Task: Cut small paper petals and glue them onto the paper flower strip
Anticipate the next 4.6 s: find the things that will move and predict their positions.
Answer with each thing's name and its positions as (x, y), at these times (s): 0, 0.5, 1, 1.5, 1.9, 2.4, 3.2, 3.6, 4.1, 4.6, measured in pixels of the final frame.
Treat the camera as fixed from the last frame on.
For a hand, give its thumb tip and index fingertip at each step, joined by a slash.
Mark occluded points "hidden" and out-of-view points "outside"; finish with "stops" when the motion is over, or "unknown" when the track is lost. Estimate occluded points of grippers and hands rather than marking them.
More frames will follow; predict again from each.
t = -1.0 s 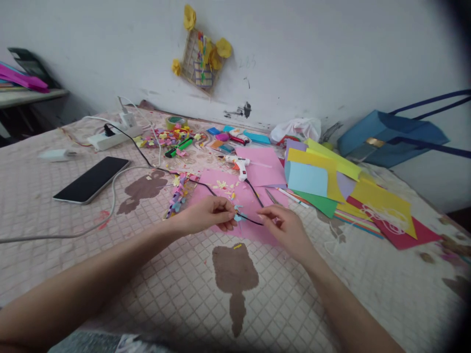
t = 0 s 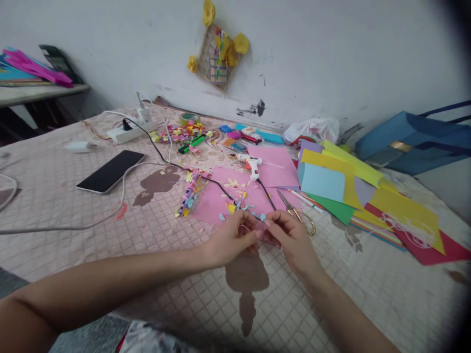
gold-handled scissors: (294, 212) (294, 212) (294, 212) (301, 209) (294, 223) (286, 234) (284, 234) (286, 233) (279, 231) (272, 231)
small light blue paper piece: (263, 218) (258, 220) (256, 217) (253, 208) (252, 206) (250, 205) (250, 206) (250, 205) (253, 202) (251, 200)
left hand: (266, 235)/(259, 230) (263, 226)/(254, 225) (258, 219)/(251, 222) (254, 209)/(247, 211) (252, 208)/(247, 209) (250, 207)/(244, 207) (250, 209)/(245, 207) (250, 208)/(245, 207) stops
right hand: (265, 222)/(266, 227) (260, 224)/(262, 231) (287, 212)/(290, 215) (299, 212)/(307, 220) (284, 234)/(286, 235) (281, 247)/(294, 255) (280, 246)/(293, 256) (283, 246)/(291, 256) (278, 241)/(274, 252) (268, 239)/(268, 251)

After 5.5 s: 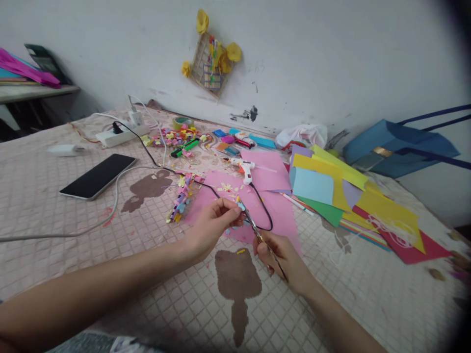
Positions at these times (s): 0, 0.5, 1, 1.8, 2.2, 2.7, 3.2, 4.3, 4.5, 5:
small light blue paper piece: hidden hidden hidden hidden hidden (215, 222) (215, 222) (240, 246) (242, 244) (244, 242)
left hand: (244, 210)/(239, 213) (243, 210)/(238, 213) (243, 210)/(238, 213) (243, 209)/(239, 212) (244, 209)/(238, 211) (238, 207)/(233, 208) (212, 203)/(213, 204) (240, 250)/(235, 245) (241, 246)/(237, 241) (246, 242)/(245, 235)
right hand: (259, 244)/(262, 258) (258, 244)/(261, 258) (256, 243)/(263, 257) (257, 242)/(262, 256) (255, 242)/(264, 258) (262, 236)/(265, 252) (265, 235)/(265, 251) (246, 247)/(247, 250) stops

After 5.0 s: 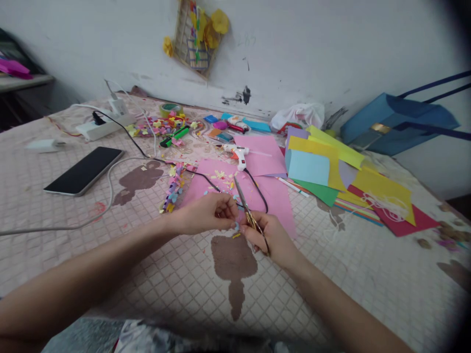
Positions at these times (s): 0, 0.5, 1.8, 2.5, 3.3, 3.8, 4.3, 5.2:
gold-handled scissors: (249, 216) (260, 207) (267, 226) (266, 226) (264, 224) (260, 223) (256, 222) (252, 222)
small light blue paper piece: (237, 227) (243, 211) (230, 195) (230, 196) (230, 194) stops
left hand: (239, 226)/(238, 220) (245, 218)/(240, 220) (230, 198)/(225, 197) (230, 199)/(225, 197) (230, 196)/(225, 196) (234, 196)/(228, 198) stops
right hand: (241, 228)/(243, 232) (247, 215)/(247, 220) (264, 233)/(269, 244) (260, 234)/(270, 246) (256, 236)/(275, 241) (257, 229)/(257, 241) (254, 229)/(254, 240) (248, 226)/(253, 239)

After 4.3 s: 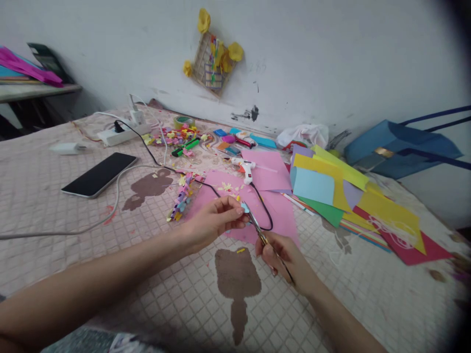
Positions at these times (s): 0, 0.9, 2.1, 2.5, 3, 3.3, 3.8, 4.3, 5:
gold-handled scissors: (263, 238) (259, 238) (261, 238) (261, 239) (262, 239) (265, 233) (264, 238) (264, 238) (281, 224)
small light blue paper piece: (245, 207) (242, 207) (244, 207) (245, 206) (245, 207) (244, 207) (244, 209) (244, 209) (228, 184)
left hand: (244, 211)/(240, 212) (244, 211)/(240, 214) (245, 211)/(241, 213) (245, 209)/(240, 212) (245, 211)/(239, 211) (244, 210)/(238, 211) (246, 212)/(239, 213) (245, 212)/(239, 213) (229, 187)/(223, 188)
right hand: (262, 245)/(260, 257) (256, 242)/(259, 256) (255, 242)/(262, 257) (256, 242)/(264, 258) (255, 242)/(264, 259) (262, 238)/(264, 254) (263, 242)/(265, 259) (263, 243)/(266, 260) (274, 225)/(282, 237)

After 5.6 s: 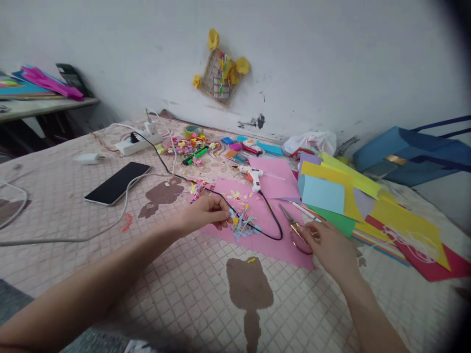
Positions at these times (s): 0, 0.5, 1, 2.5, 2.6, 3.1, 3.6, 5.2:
multicolored paper flower strip: (199, 190) (199, 190) (199, 190) (190, 195) (191, 195) (201, 186) (204, 178) (177, 161)
left hand: (233, 215)/(228, 216) (221, 227)/(224, 231) (215, 203)/(217, 207) (188, 195)/(189, 193) (189, 195)/(189, 192) (196, 200)/(193, 182) (201, 179)/(204, 172) (172, 163)/(175, 161)
right hand: (300, 228)/(304, 229) (251, 219)/(248, 223) (273, 225)/(268, 222) (258, 233)/(254, 236) (258, 234)/(253, 236) (254, 231)/(251, 234) (243, 159)/(228, 162) (202, 215)/(197, 217)

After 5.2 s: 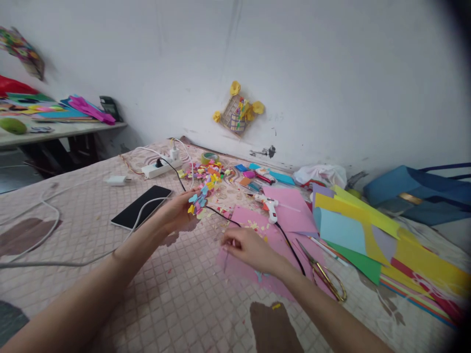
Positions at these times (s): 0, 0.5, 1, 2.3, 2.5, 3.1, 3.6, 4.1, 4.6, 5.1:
multicolored paper flower strip: (204, 190) (199, 186) (192, 180) (182, 174) (182, 173) (190, 175) (182, 173) (186, 174) (205, 205) (209, 226)
left hand: (201, 193)/(204, 192) (195, 188)/(198, 186) (188, 183)/(191, 180) (179, 179)/(183, 172) (179, 178)/(182, 172) (185, 181)/(187, 173) (178, 177)/(180, 173) (183, 180)/(185, 173) (200, 218)/(202, 199) (200, 220)/(203, 211)
right hand: (227, 249)/(223, 250) (227, 232)/(219, 234) (200, 245)/(193, 243) (211, 205)/(209, 212) (209, 202)/(206, 201) (198, 223)/(198, 220) (161, 239)/(166, 228) (225, 186)/(225, 186) (241, 202)/(238, 201) (241, 218)/(236, 217)

